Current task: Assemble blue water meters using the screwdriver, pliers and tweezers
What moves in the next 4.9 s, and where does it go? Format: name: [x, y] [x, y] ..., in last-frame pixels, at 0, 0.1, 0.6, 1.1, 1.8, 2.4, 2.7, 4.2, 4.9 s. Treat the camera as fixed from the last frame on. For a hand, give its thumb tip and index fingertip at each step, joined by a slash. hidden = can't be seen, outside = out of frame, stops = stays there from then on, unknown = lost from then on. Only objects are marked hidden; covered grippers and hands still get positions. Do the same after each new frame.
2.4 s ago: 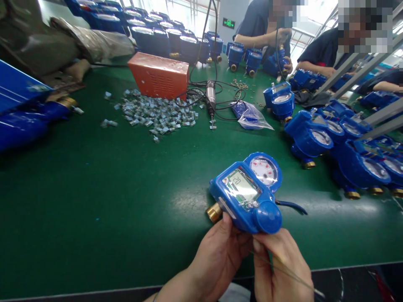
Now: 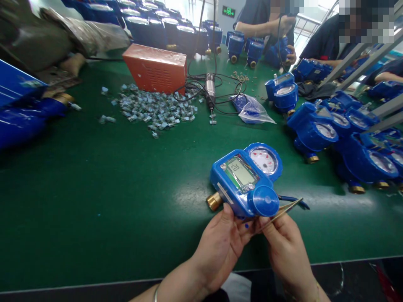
blue water meter: [247, 181] [246, 181] [244, 176] [257, 203] [260, 183] [252, 174] [250, 173] [213, 191] [212, 190]
metal tweezers: [275, 216] [276, 217] [281, 204] [315, 208] [321, 194] [334, 177] [297, 137] [280, 194] [268, 189]
left hand: [231, 202]/[253, 201] [231, 202]/[252, 202] [226, 201]/[246, 196] [261, 247]/[252, 230] [261, 251]/[264, 240] [259, 241]/[265, 246] [264, 221]/[267, 213] [231, 216]/[237, 228] [243, 220]/[250, 237]
right hand: [261, 216]/[256, 217] [260, 219]/[256, 220] [278, 202]/[272, 211] [323, 202]/[317, 202] [310, 190]/[302, 188] [320, 173]/[312, 171] [289, 136]/[283, 140] [255, 205]/[245, 206] [248, 202]/[237, 202]

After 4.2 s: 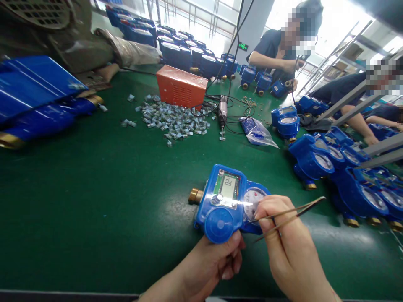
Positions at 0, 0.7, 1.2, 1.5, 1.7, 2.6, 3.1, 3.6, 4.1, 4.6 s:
blue water meter: [229, 204] [228, 203] [229, 200] [229, 200] [229, 200] [230, 199] [231, 199] [231, 199] [231, 200] [239, 199]
metal tweezers: [290, 215] [278, 209] [278, 200] [280, 201] [281, 199] [272, 192] [275, 194] [274, 195] [277, 199] [293, 180]
left hand: [239, 232]/[242, 245] [249, 237]/[255, 256] [250, 237]/[255, 236] [251, 235]/[257, 233] [252, 236]/[257, 234] [253, 237]/[259, 235] [253, 233]/[262, 232] [258, 236]/[268, 241] [251, 235]/[259, 238] [235, 238]/[235, 254]
right hand: [265, 222]/[257, 222] [258, 218]/[249, 218] [260, 213]/[252, 211] [260, 212]/[253, 211] [263, 212]/[255, 211] [259, 205]/[252, 209] [262, 206]/[254, 210] [262, 206]/[253, 207] [262, 212]/[254, 216] [289, 179]/[279, 183]

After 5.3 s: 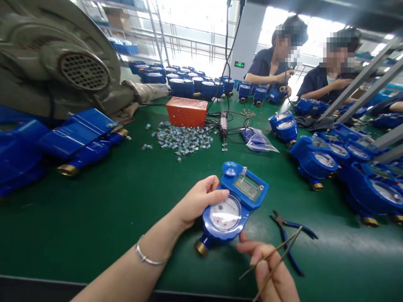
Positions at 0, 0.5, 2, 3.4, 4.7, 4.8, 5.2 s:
blue water meter: [233, 204] [231, 197] [230, 199] [234, 200] [231, 196] stops
metal tweezers: [276, 258] [274, 200] [254, 198] [307, 182] [291, 203] [289, 199] [281, 192]
left hand: [232, 194]/[217, 194] [222, 207]/[201, 226] [250, 225]/[250, 228] [258, 220]/[261, 218] [262, 208]/[264, 206] [262, 209]/[264, 207] [263, 210]/[264, 211]
right hand: [258, 260]/[249, 266] [258, 206]/[249, 205] [248, 207]/[242, 213] [289, 190]/[282, 191] [274, 205]/[268, 202] [274, 205]/[270, 203] [269, 196]/[265, 201]

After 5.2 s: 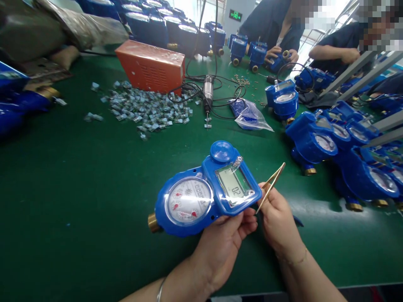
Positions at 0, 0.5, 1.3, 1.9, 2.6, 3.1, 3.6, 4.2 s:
metal tweezers: [271, 185] [292, 204] [289, 226] [285, 202] [272, 192] [291, 212] [282, 232] [270, 188]
right hand: [256, 190]/[251, 196] [265, 204]/[257, 202] [262, 215]/[255, 207] [261, 206]/[255, 205] [255, 202]/[249, 210] [263, 208]/[254, 205] [258, 218]/[250, 208] [257, 194]/[251, 197]

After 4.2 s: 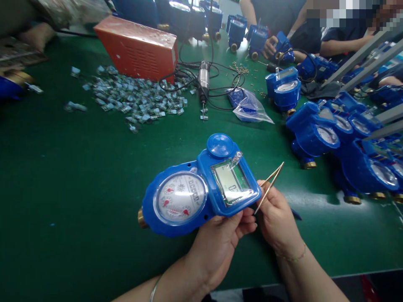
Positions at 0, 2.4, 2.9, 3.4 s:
blue water meter: [201, 188] [190, 175] stops
metal tweezers: [269, 184] [279, 185] [273, 182] [268, 180]
left hand: [247, 208]/[247, 208] [260, 90]/[257, 96] [253, 108]/[250, 107] [260, 103]/[257, 103]
right hand: [256, 189]/[249, 193] [265, 187]/[255, 187] unknown

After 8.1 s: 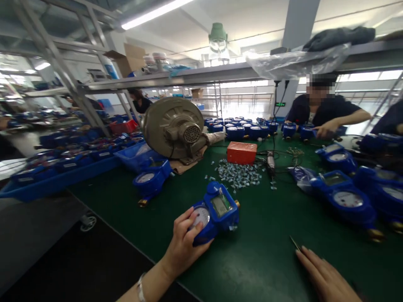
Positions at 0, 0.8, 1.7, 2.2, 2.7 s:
blue water meter: [213, 213] [310, 232] [298, 230] [302, 234] [302, 237]
left hand: [206, 235]/[202, 226] [290, 248]/[301, 232] [335, 278]/[335, 282] [321, 266]/[326, 296] [320, 272]/[325, 298]

